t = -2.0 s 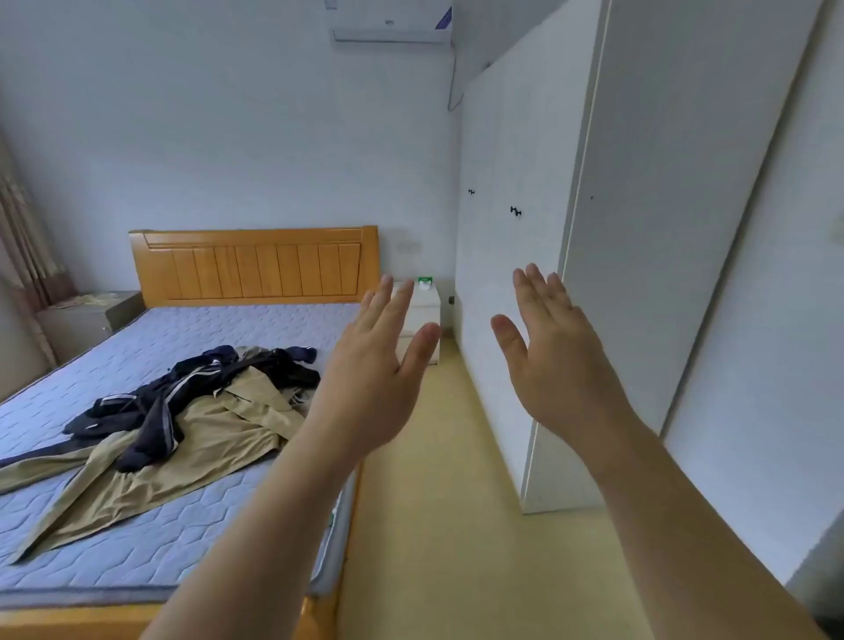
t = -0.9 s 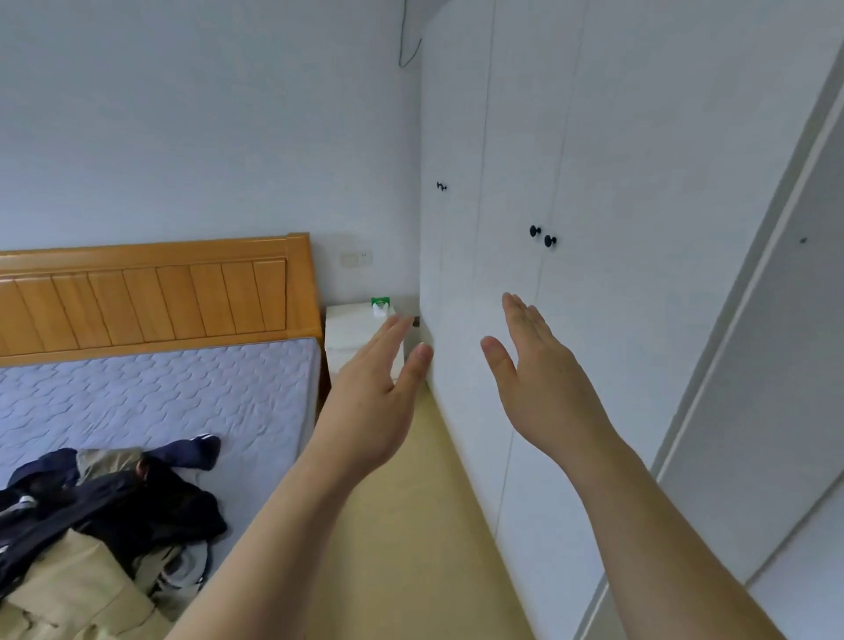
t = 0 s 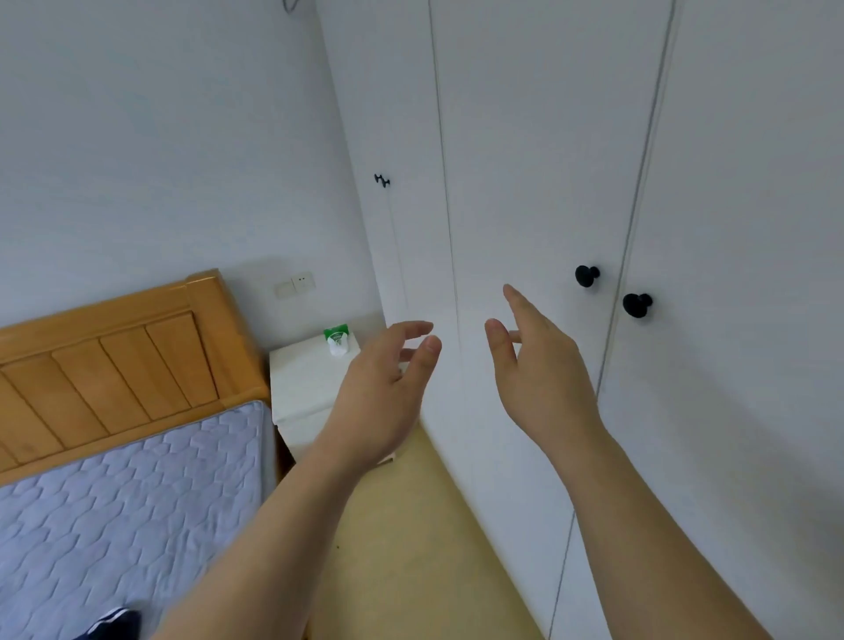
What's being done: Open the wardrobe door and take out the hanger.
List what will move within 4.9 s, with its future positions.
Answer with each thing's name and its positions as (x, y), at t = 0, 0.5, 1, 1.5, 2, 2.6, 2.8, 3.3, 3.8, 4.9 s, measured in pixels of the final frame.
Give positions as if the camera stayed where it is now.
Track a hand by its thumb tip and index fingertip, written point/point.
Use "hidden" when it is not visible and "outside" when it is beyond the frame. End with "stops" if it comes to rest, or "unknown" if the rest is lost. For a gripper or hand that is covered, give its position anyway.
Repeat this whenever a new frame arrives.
white wardrobe door (left-hinged): (530, 257) (530, 257) (516, 245) (502, 251) (453, 250) (378, 250) (355, 245) (331, 231) (332, 240) (381, 217)
left hand: (432, 336)/(434, 320) (529, 288)/(538, 282) (576, 275)/(588, 272) (519, 281)/(527, 289) (427, 289)/(433, 303) (315, 273)/(338, 286) (280, 275)/(303, 282) (246, 273)/(252, 274) (247, 279)/(250, 264) (585, 284)/(611, 280)
right hand: (497, 319)/(507, 282) (562, 300)/(574, 285) (597, 321)/(614, 309) (552, 288)/(563, 289) (439, 296)/(445, 306) (300, 295)/(337, 288) (276, 289)/(308, 279) (270, 279)/(272, 257) (276, 281)/(266, 245) (634, 324)/(651, 304)

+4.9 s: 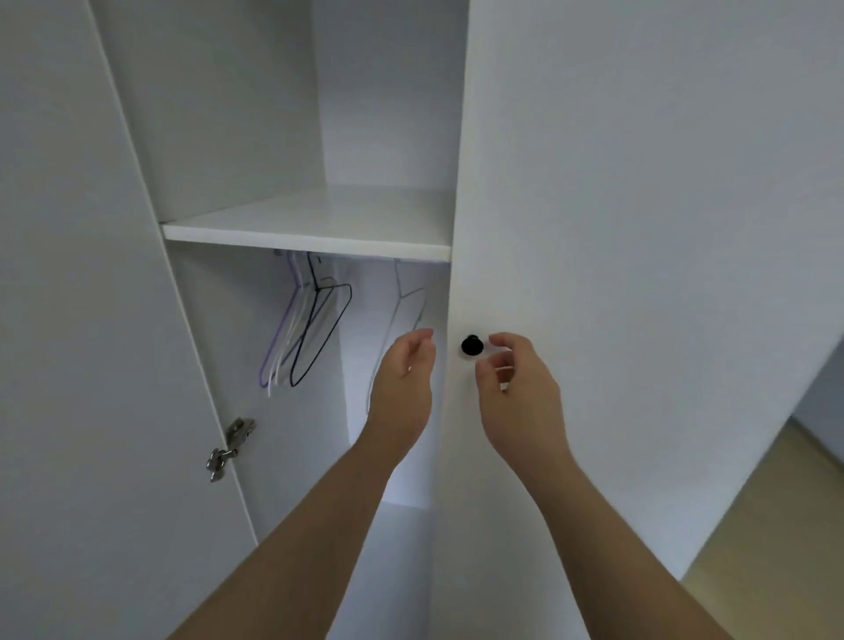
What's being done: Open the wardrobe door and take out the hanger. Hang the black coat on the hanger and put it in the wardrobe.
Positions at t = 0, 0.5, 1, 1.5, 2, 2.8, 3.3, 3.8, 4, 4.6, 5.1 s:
white wardrobe door (right-hinged): (626, 303) (597, 336) (644, 384) outside outside outside stops
pale pink wire hanger: hidden hidden hidden (562, 347) (562, 347) (562, 347) (575, 354) (597, 355) (610, 356) outside hidden
left hand: (426, 342)/(435, 331) (441, 303)/(476, 318) (490, 426)/(508, 446) outside outside (621, 426)/(639, 449) (579, 320)/(583, 331) (624, 326)/(629, 324) (646, 345)/(651, 350) outside unknown
right hand: (488, 360)/(488, 340) (470, 349)/(462, 343) (535, 467)/(513, 475) outside unknown

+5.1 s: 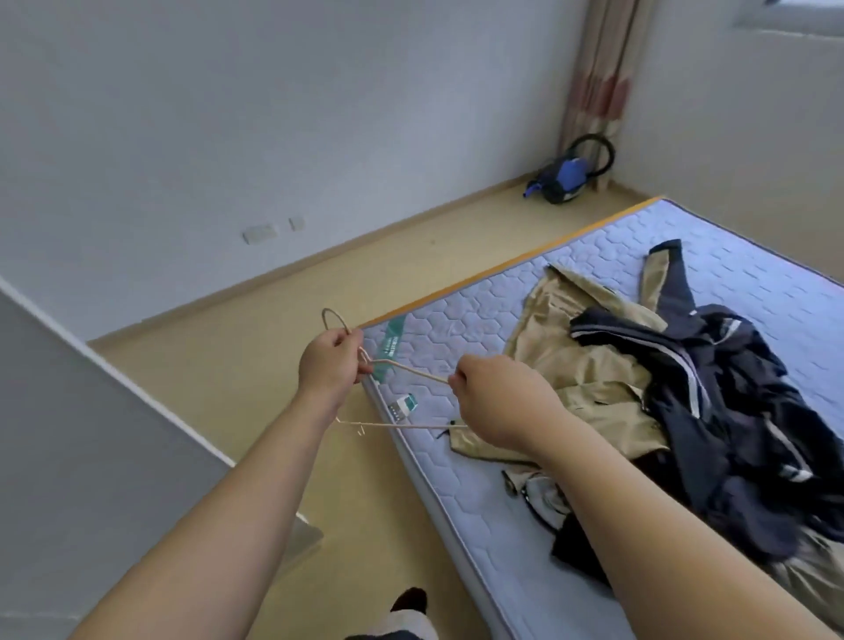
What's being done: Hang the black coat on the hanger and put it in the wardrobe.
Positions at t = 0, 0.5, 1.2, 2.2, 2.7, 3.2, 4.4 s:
pale pink wire hanger: (382, 389) (591, 394) (699, 533) (685, 550) (723, 499) outside outside
black coat with striped sleeves: (719, 402) (719, 402) (719, 402) (733, 411) (721, 396) (786, 383) outside
left hand: (356, 335)/(363, 348) (596, 335)/(592, 346) (654, 455)/(657, 458) (696, 463)/(697, 461) (728, 374)/(738, 380) outside (834, 340)/(836, 339)
right hand: (460, 371)/(469, 388) (579, 396)/(578, 407) (710, 527)/(687, 521) (679, 554)/(662, 548) (653, 443)/(681, 485) (759, 393)/(807, 420) outside

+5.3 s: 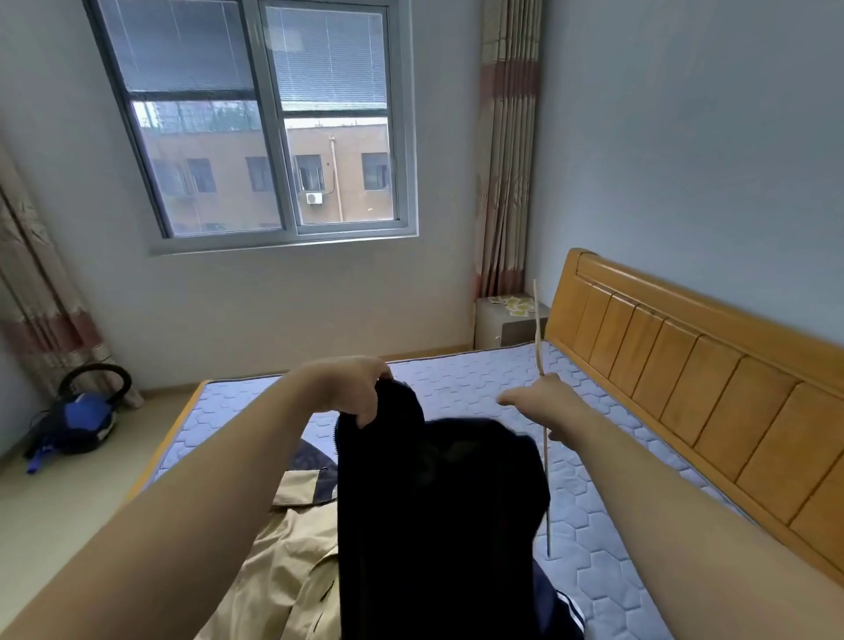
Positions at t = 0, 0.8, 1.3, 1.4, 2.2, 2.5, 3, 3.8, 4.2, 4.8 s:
pale pink wire hanger: (543, 416) (419, 545) (399, 560) (397, 561) (436, 575) (443, 584) (457, 556) (445, 539) (431, 526) (410, 522)
black coat with striped sleeves: (435, 515) (369, 628) (354, 636) (360, 636) (382, 621) (389, 615) (417, 605) (397, 603) (392, 588) (417, 585)
left hand: (361, 423)/(383, 395) (305, 454)/(287, 487) (275, 496)/(280, 484) (288, 486)/(296, 472) (383, 469)/(378, 472) (428, 477)/(418, 476) (449, 493)/(426, 467) (447, 464)/(433, 445) (429, 440)/(441, 421) (393, 462)/(406, 451)
right hand: (500, 397)/(528, 392) (420, 502)/(421, 540) (409, 536)/(430, 559) (407, 539)/(428, 561) (421, 514)/(411, 509) (428, 498)/(421, 506) (454, 492)/(455, 495) (432, 549)/(426, 507) (444, 535)/(445, 542) (447, 494)/(437, 447)

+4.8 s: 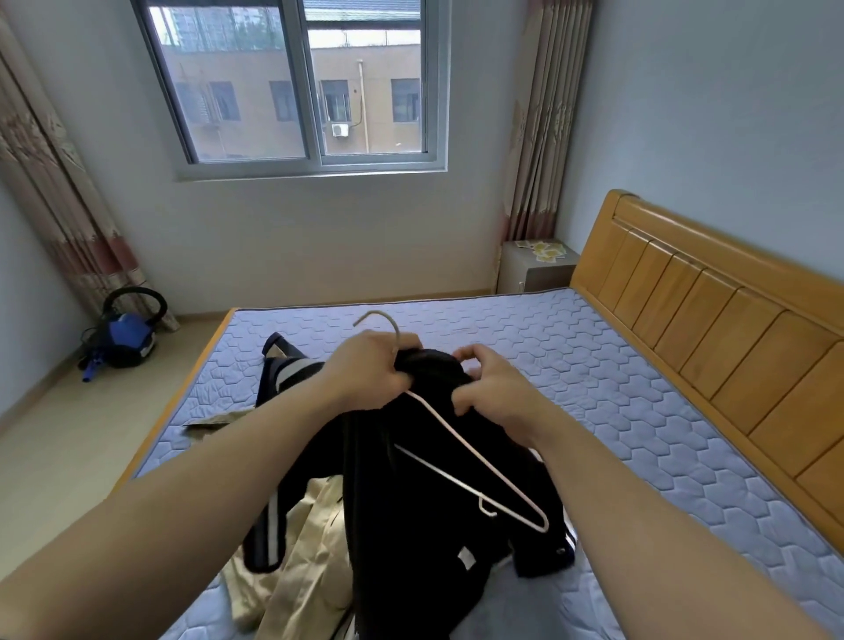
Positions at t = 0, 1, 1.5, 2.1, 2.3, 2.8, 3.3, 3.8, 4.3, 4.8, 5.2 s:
pale pink wire hanger: (419, 429) (413, 440) (376, 420) (217, 439) (142, 459) (10, 521) outside outside outside hidden hidden
black coat with striped sleeves: (422, 482) (407, 487) (385, 472) (297, 475) (235, 505) (90, 594) (37, 622) (1, 626) outside outside hidden
left hand: (406, 375)/(418, 366) (395, 372)/(404, 368) (368, 349)/(377, 342) (194, 380)/(194, 369) (121, 392)/(108, 389) (12, 448)/(7, 443) outside outside outside unknown
right hand: (456, 407)/(449, 364) (442, 378)/(494, 364) (396, 388)/(405, 429) (355, 371)/(354, 346) (310, 376)/(299, 359) (149, 388)/(92, 354) outside outside outside outside unknown

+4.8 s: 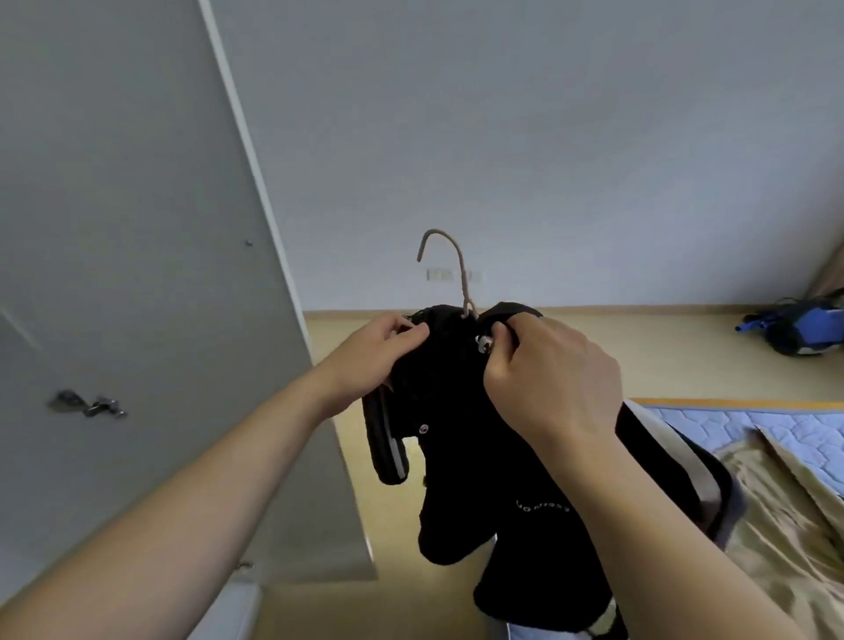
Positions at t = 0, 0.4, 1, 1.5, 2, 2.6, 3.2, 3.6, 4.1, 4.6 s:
pale pink wire hanger: (468, 317) (253, 342) outside outside outside outside outside outside outside hidden
black coat with striped sleeves: (508, 468) (339, 509) (22, 515) outside outside outside outside outside outside outside
left hand: (426, 324)/(424, 343) (217, 362)/(217, 371) outside outside outside outside outside outside outside (29, 521)/(11, 519)
right hand: (507, 321)/(515, 349) (284, 341)/(298, 357) outside outside outside outside outside (24, 516)/(14, 505) (54, 557)/(41, 542) (100, 557)/(88, 538)

